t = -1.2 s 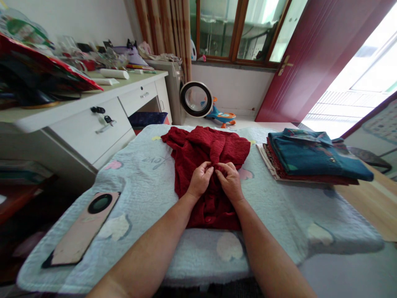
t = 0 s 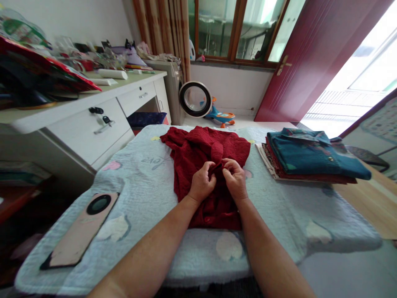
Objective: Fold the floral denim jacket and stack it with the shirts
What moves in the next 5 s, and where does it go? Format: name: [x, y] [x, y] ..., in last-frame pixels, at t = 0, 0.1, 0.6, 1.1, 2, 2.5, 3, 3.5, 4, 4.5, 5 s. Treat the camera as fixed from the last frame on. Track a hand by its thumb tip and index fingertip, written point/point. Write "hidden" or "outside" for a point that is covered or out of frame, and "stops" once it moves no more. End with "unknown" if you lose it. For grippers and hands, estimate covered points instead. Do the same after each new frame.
left hand: [215, 175]/[216, 165] [213, 173]/[215, 166] [212, 173]/[210, 173] [216, 172]/[217, 172] [216, 173]/[217, 170] [215, 174]/[219, 170] [215, 172]/[217, 172] [214, 174]/[215, 173] [215, 175]/[216, 174] [215, 172]/[216, 174] [213, 169]/[211, 169]
right hand: [225, 170]/[225, 170] [226, 170]/[226, 169] [225, 170]/[226, 170] [219, 171]/[218, 171] [220, 170]/[220, 171] [220, 170]/[221, 171] [218, 171]/[218, 171] [218, 171]/[218, 172] [218, 169]/[221, 172] [218, 169]/[221, 170] [217, 172]/[217, 163]

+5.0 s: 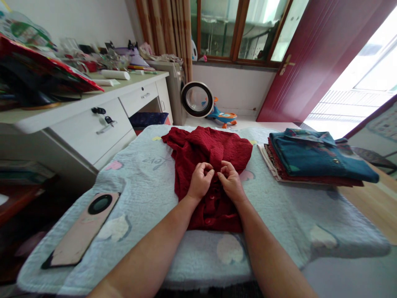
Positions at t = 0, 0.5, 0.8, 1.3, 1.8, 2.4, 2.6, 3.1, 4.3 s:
left hand: [214, 170]/[213, 170] [209, 168]/[208, 163] [205, 170]/[209, 161] [196, 158]/[197, 166] [195, 158]/[198, 162] [206, 162]/[204, 162] [208, 162]/[207, 167] [208, 166]/[210, 166] [209, 165]/[211, 164]
right hand: [218, 173]/[218, 163] [218, 180]/[207, 180] [224, 173]/[217, 168] [217, 176]/[212, 176] [219, 165]/[215, 161] [215, 164]/[214, 166] [214, 165]/[213, 167] [214, 169]/[215, 171] [214, 165]/[214, 169]

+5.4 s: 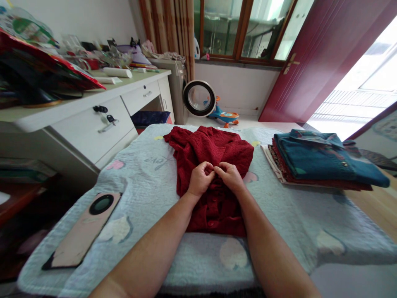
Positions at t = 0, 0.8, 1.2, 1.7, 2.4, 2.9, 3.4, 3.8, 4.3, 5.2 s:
left hand: [217, 171]/[214, 171] [214, 170]/[214, 172] [215, 170]/[215, 171] [216, 170]/[214, 170] [210, 165]/[211, 166] [209, 171]/[213, 168] [207, 173]/[213, 170] [203, 185]/[204, 181] [200, 218]/[206, 211] [189, 211]/[196, 207]
right hand: [215, 168]/[219, 174] [217, 167]/[221, 174] [218, 166]/[222, 174] [218, 166]/[222, 173] [215, 167]/[218, 167] [216, 169]/[217, 172] [228, 198]/[227, 197] [232, 222]/[226, 221] [231, 208]/[234, 209] [242, 213]/[235, 210]

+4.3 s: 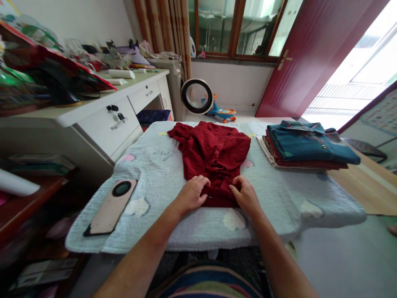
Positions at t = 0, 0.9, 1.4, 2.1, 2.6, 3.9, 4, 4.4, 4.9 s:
dark red button-up shirt: [213, 159] [213, 159] [214, 153] [211, 147] [214, 144] [216, 156] stops
left hand: [206, 195]/[210, 189] [197, 187]/[202, 185] [200, 190]/[199, 165] [194, 155]/[194, 154] [196, 161]/[200, 153] [186, 168]/[186, 163] [181, 169]/[178, 161] [168, 175]/[163, 168] [116, 181]/[112, 176]
right hand: [230, 186]/[233, 186] [239, 188]/[234, 186] [239, 165]/[241, 168] [229, 166]/[226, 163] [254, 141]/[251, 138] [204, 170]/[201, 162] [204, 170]/[201, 162] unknown

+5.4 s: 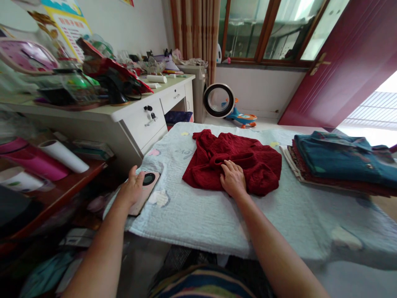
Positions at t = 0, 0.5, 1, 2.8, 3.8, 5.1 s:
left hand: [142, 172]/[135, 167] [135, 178]/[129, 172] [150, 189]/[139, 179] [147, 178]/[149, 183] stops
right hand: [223, 174]/[220, 166] [188, 184]/[183, 177] [159, 200]/[159, 190] [154, 219]/[147, 222] [144, 226]/[138, 222] [144, 226]/[139, 221]

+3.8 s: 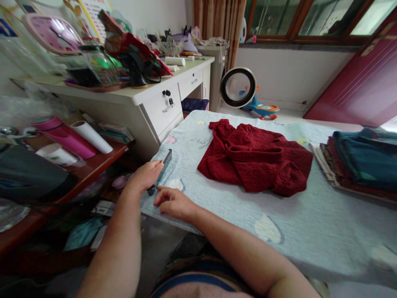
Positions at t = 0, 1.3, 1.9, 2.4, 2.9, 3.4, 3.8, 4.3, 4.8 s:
pale pink smartphone: [160, 171] [160, 171] [166, 170] [170, 173] [169, 174] [164, 173] [164, 173] [161, 176] [161, 176]
left hand: [163, 164]/[165, 171] [164, 165]/[166, 169] [169, 167]/[170, 165] [176, 172]/[168, 163] [176, 174]/[167, 162] [170, 172]/[161, 163] [176, 168]/[166, 158] [220, 162]/[217, 154] [218, 164]/[217, 159]
right hand: [162, 211]/[156, 206] [162, 210]/[157, 205] [172, 204]/[169, 198] [230, 195]/[226, 186] [235, 194]/[232, 187] [236, 193]/[233, 187] [237, 195]/[233, 189] [292, 176]/[295, 168] [283, 178]/[289, 170]

